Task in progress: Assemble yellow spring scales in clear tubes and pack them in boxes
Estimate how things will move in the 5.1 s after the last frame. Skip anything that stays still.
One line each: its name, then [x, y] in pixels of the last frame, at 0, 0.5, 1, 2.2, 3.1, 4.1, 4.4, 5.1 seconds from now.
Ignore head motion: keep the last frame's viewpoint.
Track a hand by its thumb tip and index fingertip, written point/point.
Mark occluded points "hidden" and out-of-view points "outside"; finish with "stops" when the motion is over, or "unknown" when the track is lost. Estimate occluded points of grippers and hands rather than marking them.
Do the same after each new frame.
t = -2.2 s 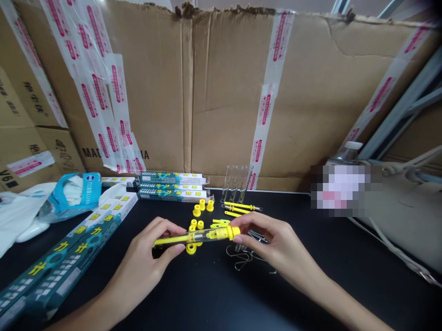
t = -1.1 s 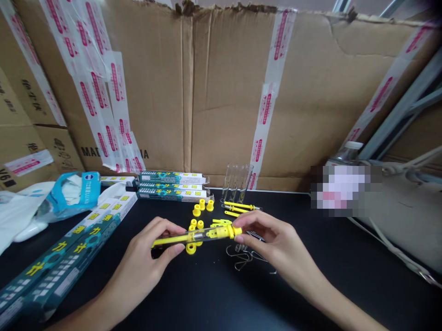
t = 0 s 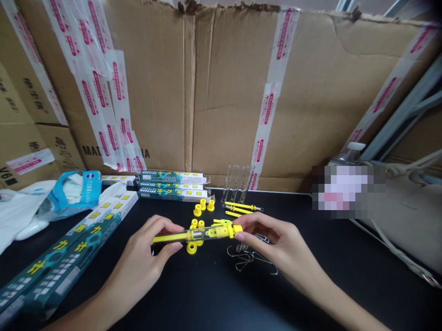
yellow spring scale in clear tube: [198, 234] [197, 236] [197, 235] [197, 236] [198, 236] [207, 238] [214, 240] [223, 247]
left hand: [178, 238]/[179, 235] [177, 237]/[180, 236] [178, 237]/[179, 236] [177, 238]/[180, 236] [177, 238]/[179, 236] [192, 263]/[199, 234] [194, 276]/[206, 236] [183, 286]/[217, 264]
right hand: [235, 234]/[234, 228] [234, 236]/[234, 229] [231, 240]/[235, 229] [236, 232]/[238, 237] [237, 233]/[238, 235] [245, 219]/[237, 210] [249, 213]/[239, 206] [250, 217]/[239, 200]

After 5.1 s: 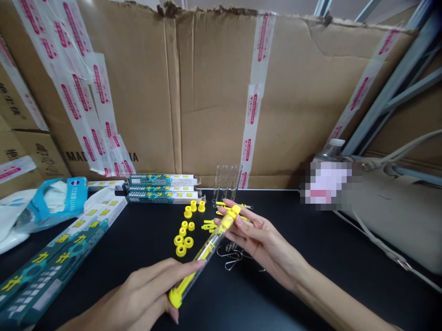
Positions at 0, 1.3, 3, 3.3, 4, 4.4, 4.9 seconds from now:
left hand: [170, 291]/[203, 266] [183, 310]/[208, 290] unknown
right hand: [235, 217]/[226, 200] [233, 221]/[227, 200] [231, 224]/[237, 222] [230, 222]/[224, 208] [235, 219]/[231, 215] [233, 219]/[227, 206] [232, 218]/[227, 201]

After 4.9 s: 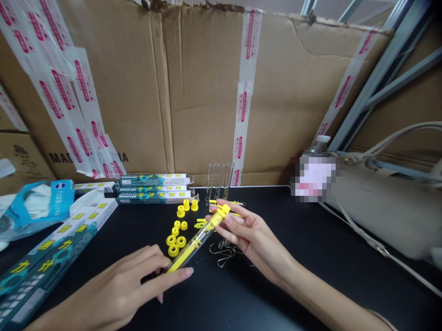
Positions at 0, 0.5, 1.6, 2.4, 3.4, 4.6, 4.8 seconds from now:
left hand: [143, 269]/[191, 269] [149, 274]/[192, 271] [153, 273]/[192, 272] [155, 274]/[192, 273] [158, 282]/[192, 275] [156, 274]/[195, 275] [162, 277]/[196, 276]
right hand: [223, 216]/[218, 200] [224, 215]/[229, 218] [223, 215]/[217, 201] [227, 216]/[223, 194] [221, 217]/[215, 202] [225, 215]/[227, 217] [225, 215]/[226, 210]

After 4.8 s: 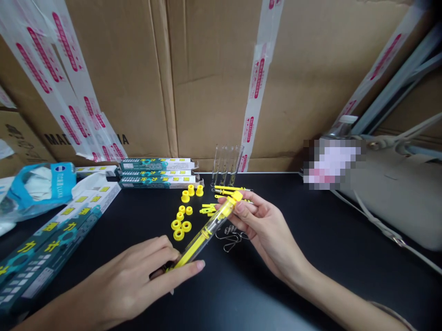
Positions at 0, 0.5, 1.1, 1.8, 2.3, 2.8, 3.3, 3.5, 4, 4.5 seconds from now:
left hand: [166, 262]/[202, 262] [160, 260]/[203, 263] [161, 260]/[202, 262] [166, 263]/[203, 265] [166, 267]/[203, 265] [160, 264]/[203, 267] [171, 273]/[203, 266] [172, 276]/[203, 268] [175, 273]/[205, 270] [153, 263]/[202, 262]
right hand: [235, 202]/[235, 196] [237, 202]/[245, 214] [234, 203]/[226, 189] [236, 203]/[241, 207] [233, 204]/[227, 192] [233, 205]/[226, 184] [233, 208]/[226, 188] [232, 206]/[226, 189] [232, 202]/[237, 205] [235, 198]/[227, 184]

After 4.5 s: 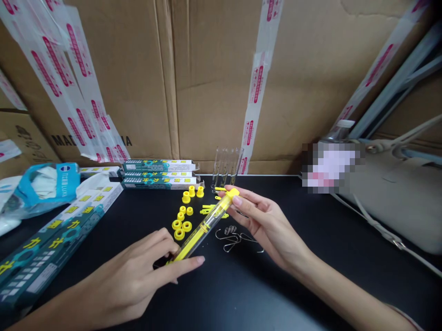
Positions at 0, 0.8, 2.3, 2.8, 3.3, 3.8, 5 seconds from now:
yellow spring scale in clear tube: [204, 229] [207, 232] [206, 238] [205, 232] [205, 239] stops
left hand: [155, 260]/[203, 260] [162, 265]/[208, 270] [158, 272]/[206, 282] [165, 260]/[191, 235] [158, 277]/[201, 283] [161, 276]/[201, 283] [160, 271]/[203, 279]
right hand: [235, 197]/[228, 185] [242, 193]/[229, 178] [232, 205]/[225, 184] [233, 204]/[224, 183] [229, 204]/[222, 194] [230, 204]/[224, 191] [232, 203]/[225, 197]

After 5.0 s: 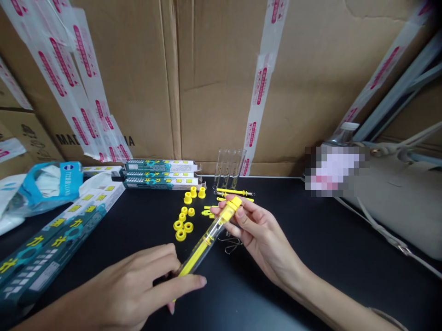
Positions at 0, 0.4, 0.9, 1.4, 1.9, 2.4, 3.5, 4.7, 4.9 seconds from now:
yellow spring scale in clear tube: [207, 241] [207, 240] [207, 240] [207, 239] [201, 212] [201, 214] [190, 222] [183, 216] [180, 215]
left hand: [161, 272]/[203, 281] [158, 272]/[202, 283] [170, 274]/[204, 282] [163, 274]/[207, 281] [162, 231]/[178, 212] [170, 232]/[175, 202] [168, 231]/[174, 218] [165, 222]/[165, 217] [163, 223]/[163, 219]
right hand: [234, 205]/[227, 198] [234, 204]/[228, 202] [234, 205]/[231, 182] [234, 203]/[223, 189] [241, 199]/[235, 188] [239, 202]/[235, 191] [225, 224]/[224, 214] [243, 197]/[245, 208] [249, 219]/[243, 219]

